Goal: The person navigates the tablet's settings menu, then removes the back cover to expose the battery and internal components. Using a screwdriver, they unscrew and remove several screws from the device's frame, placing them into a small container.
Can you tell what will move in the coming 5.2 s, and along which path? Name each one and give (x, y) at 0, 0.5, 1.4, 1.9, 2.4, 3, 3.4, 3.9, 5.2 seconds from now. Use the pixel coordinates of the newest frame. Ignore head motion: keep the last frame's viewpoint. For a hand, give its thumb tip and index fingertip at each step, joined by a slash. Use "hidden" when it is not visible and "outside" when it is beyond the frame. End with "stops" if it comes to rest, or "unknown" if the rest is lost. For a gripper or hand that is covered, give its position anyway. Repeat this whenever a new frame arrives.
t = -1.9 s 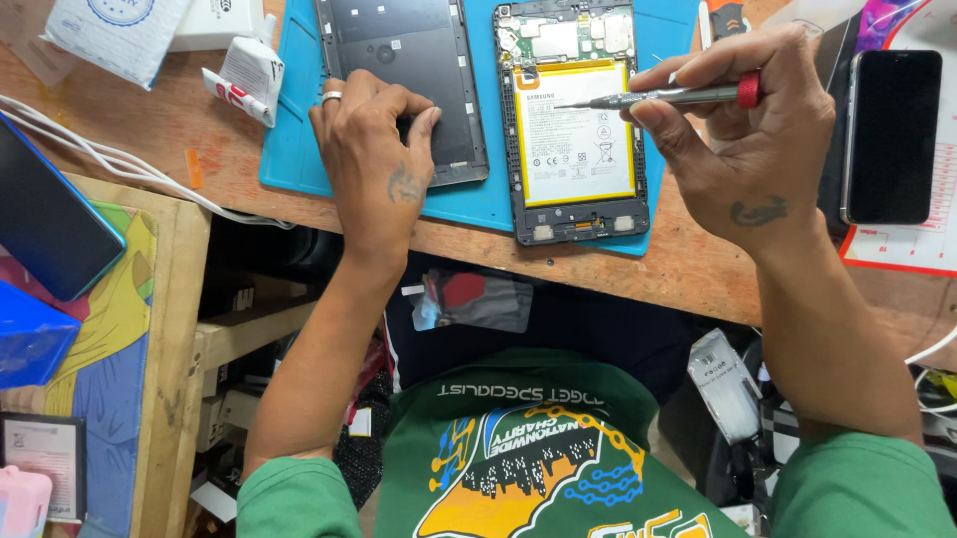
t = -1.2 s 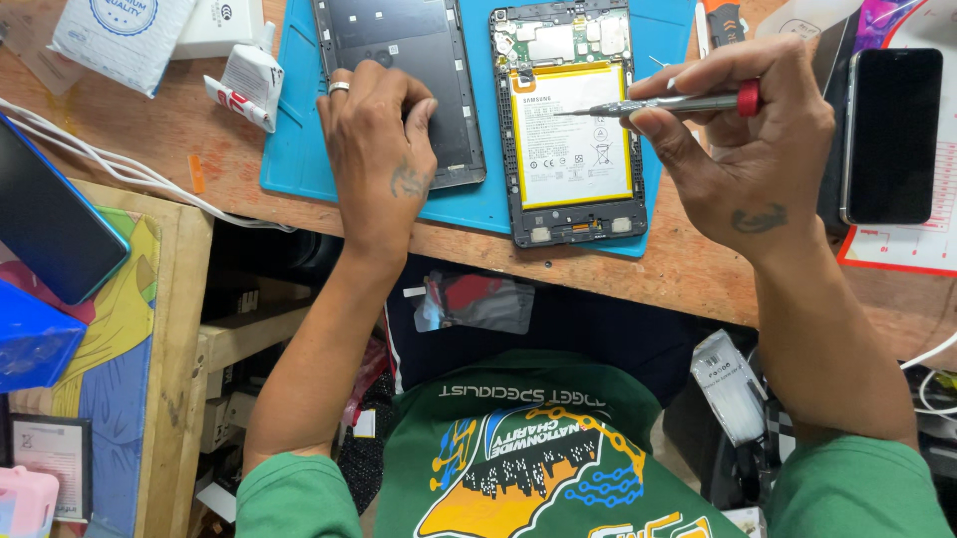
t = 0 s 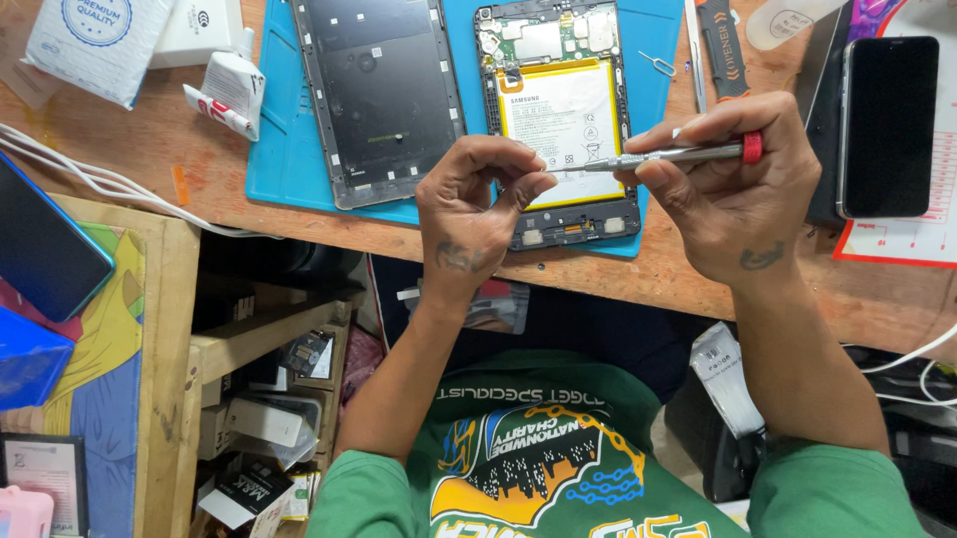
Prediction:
silver screwdriver with red cap: (661, 157) (670, 160) (719, 192) (739, 223) (726, 224) (711, 226) (678, 221) (691, 211) (685, 209)
tiny metal screw: (546, 170) (555, 170) (598, 202) (643, 222) (640, 221) (636, 222) (630, 222) (635, 220) hidden
left hand: (551, 182)/(532, 160) (559, 182)/(531, 160) (625, 221)/(625, 171) (560, 215)/(574, 175) (525, 221)/(531, 198) (523, 220)/(529, 200) (519, 220)/(527, 200) (514, 218)/(527, 198) (489, 214)/(498, 188)
right hand: (647, 167)/(699, 129) (658, 167)/(713, 130) (709, 190)/(770, 168) (715, 221)/(773, 193) (697, 222)/(747, 187) (671, 226)/(718, 188) (670, 215)/(674, 184) (670, 208)/(682, 168) (649, 219)/(671, 199)

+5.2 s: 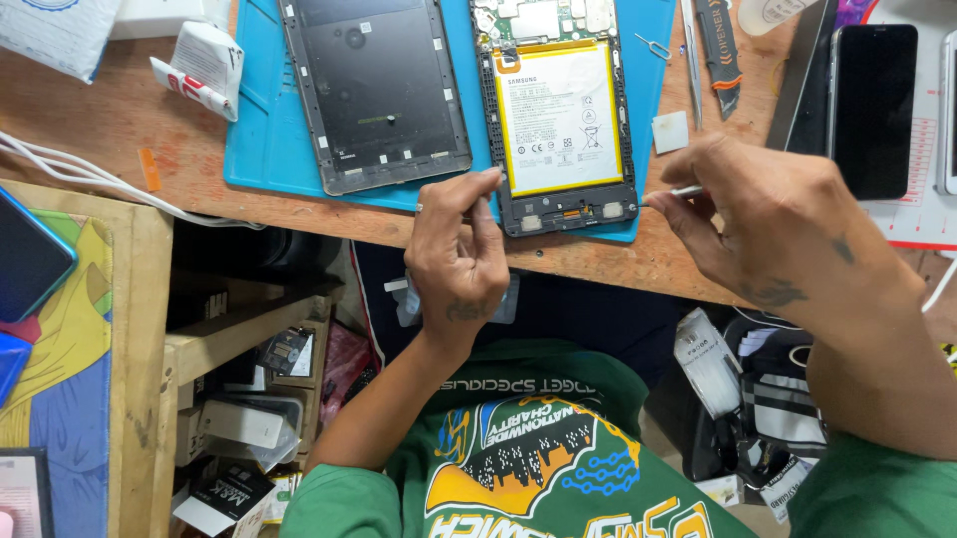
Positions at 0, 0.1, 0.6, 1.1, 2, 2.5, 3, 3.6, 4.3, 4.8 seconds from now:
silver screwdriver with red cap: (685, 191) (670, 172) (464, 120) (472, 116) (634, 95) (738, 74) (692, 101) (690, 101) (692, 108) (733, 178)
tiny metal screw: (392, 120) (392, 120) (392, 120) (392, 120) hidden hidden (561, 112) (562, 116) (566, 128) (636, 183)
left hand: (482, 200)/(492, 173) (466, 199)/(475, 171) (439, 228)/(446, 223) (437, 217)/(429, 202) (405, 96)/(400, 106) (591, 104)/(569, 78) (566, 126)/(543, 90) (566, 131)/(542, 100) (599, 160)/(574, 88) (521, 122)/(538, 82)
right hand: (648, 203)/(671, 182) (640, 187)/(675, 153) (453, 131)/(466, 108) (461, 124)/(486, 105) (615, 104)/(657, 72) (720, 70)/(783, 42) (683, 103)/(728, 81) (680, 102)/(720, 83) (684, 109)/(729, 76) (706, 171)/(748, 145)

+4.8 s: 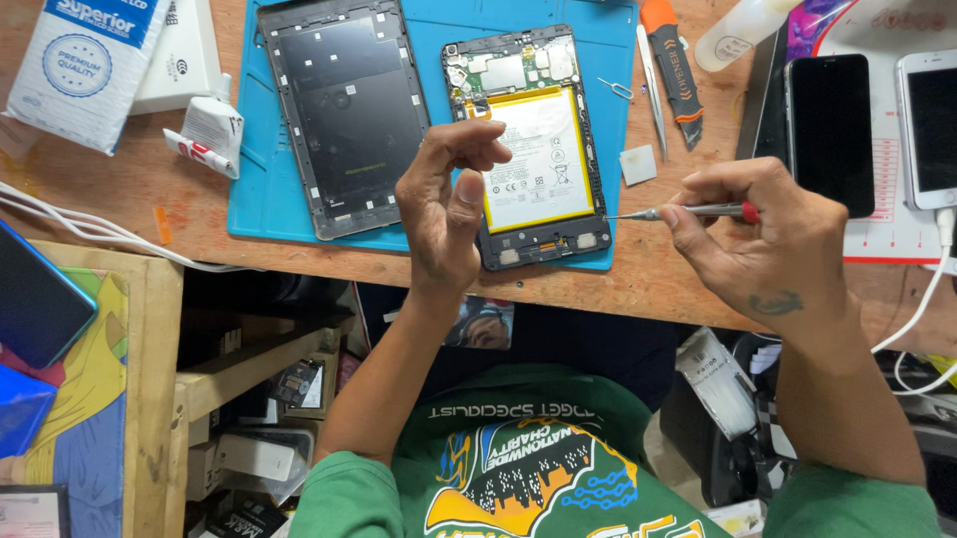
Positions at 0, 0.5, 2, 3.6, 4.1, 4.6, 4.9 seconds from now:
silver screwdriver with red cap: (691, 212) (682, 217) (652, 207) (697, 127) (696, 126) (701, 120) (703, 118)
left hand: (477, 179)/(499, 138) (458, 183)/(496, 147) (453, 177)/(496, 157) unknown
right hand: (666, 206)/(701, 182) (651, 214)/(684, 187) (627, 214)/(637, 174) (675, 125)/(740, 74) (676, 122)/(742, 74) (684, 112)/(749, 68) (684, 109)/(752, 68)

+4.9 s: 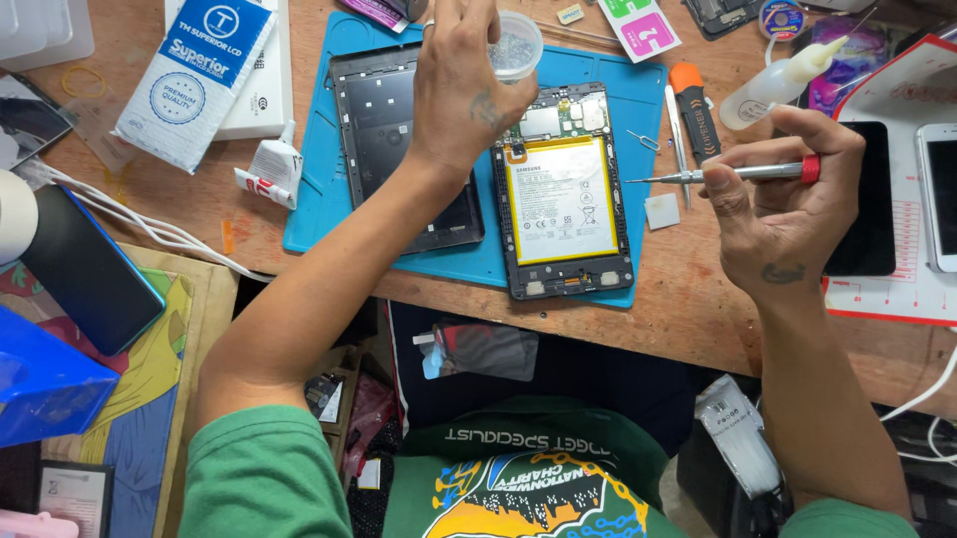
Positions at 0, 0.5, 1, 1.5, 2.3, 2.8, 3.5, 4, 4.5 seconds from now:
silver screwdriver with red cap: (730, 173) (724, 174) (722, 174) (717, 168) (674, 69) (581, 7) (546, 17) (571, 0) outside
left hand: (522, 67)/(489, 40) (535, 74)/(505, 44) (528, 65)/(503, 56) (532, 38)/(508, 43) outside outside (460, 17)/(456, 10) (474, 36)/(477, 16) (499, 47)/(495, 37)
right hand: (712, 164)/(778, 131) (704, 169)/(767, 131) (703, 165)/(763, 130) (701, 163)/(759, 125) (640, 78)/(698, 23) (565, 17)/outside (532, 34)/outside (563, 1)/outside outside

